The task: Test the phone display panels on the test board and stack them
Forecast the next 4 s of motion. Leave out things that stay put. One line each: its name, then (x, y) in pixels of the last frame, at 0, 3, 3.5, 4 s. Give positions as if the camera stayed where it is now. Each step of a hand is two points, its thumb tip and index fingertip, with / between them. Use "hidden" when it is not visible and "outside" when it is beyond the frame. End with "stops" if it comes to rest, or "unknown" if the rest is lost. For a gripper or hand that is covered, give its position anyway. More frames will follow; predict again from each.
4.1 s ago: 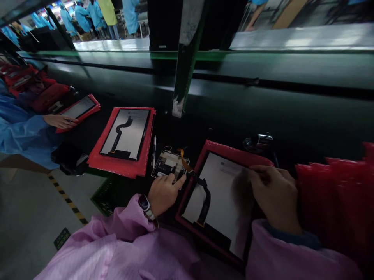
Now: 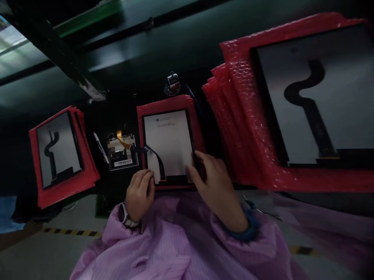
display panel with black flex cable: (168, 148) (140, 133) hidden hidden
left hand: (151, 179)/(155, 174) (99, 151)/(124, 139) unknown
right hand: (190, 166)/(191, 153) (172, 177)/(191, 141) (121, 169)/(113, 127) (133, 167)/(131, 151)

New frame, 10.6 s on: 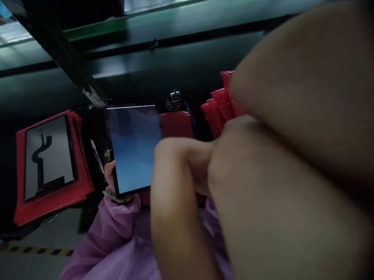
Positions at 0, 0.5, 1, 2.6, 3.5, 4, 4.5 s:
display panel with black flex cable: hidden hidden (137, 149) (142, 144) (143, 143) (144, 144) hidden
clear protective film: hidden hidden hidden (147, 138) (164, 129) (154, 129) (159, 143)

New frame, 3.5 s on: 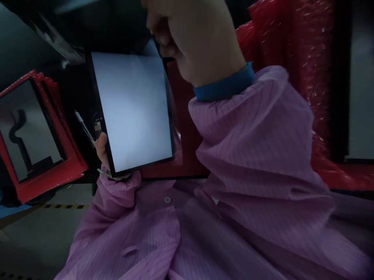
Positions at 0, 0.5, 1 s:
clear protective film: (161, 86) (144, 86) (154, 109)
left hand: (102, 132)/(108, 123) (101, 132)/(108, 132) unknown
right hand: (145, 21)/(157, 22) (170, 54)/(159, 69) (192, 89)/(192, 91)

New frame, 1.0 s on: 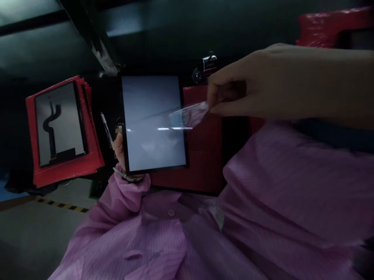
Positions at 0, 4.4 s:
right hand: (215, 109)/(217, 111) (178, 88)/(184, 26)

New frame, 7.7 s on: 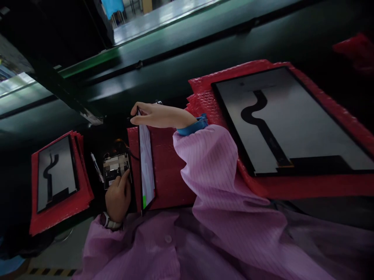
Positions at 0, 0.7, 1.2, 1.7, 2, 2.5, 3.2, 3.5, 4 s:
display panel with black flex cable: (147, 163) (162, 150) (158, 158) (156, 156) (153, 158) (153, 158) (153, 158) (153, 158) (156, 158)
red bubble-wrap sleeve: (163, 167) (163, 167) (163, 167) (163, 167) (163, 167) (163, 167) (163, 167) (163, 167) (158, 160)
left hand: (123, 183)/(129, 171) (138, 185)/(137, 168) (132, 184)/(131, 166) (134, 182)/(139, 169) (122, 180)/(131, 174) (125, 159)/(127, 164) (123, 156)/(126, 159) (115, 152)/(104, 140) (154, 191)/(146, 171)
right hand: (130, 121)/(132, 118) (164, 114)/(153, 101) (165, 125)/(156, 114) (165, 123)/(161, 117) (133, 142)/(133, 145) (132, 162)/(134, 163) (131, 159)/(135, 162) (153, 131)/(149, 131) (156, 120)/(152, 124)

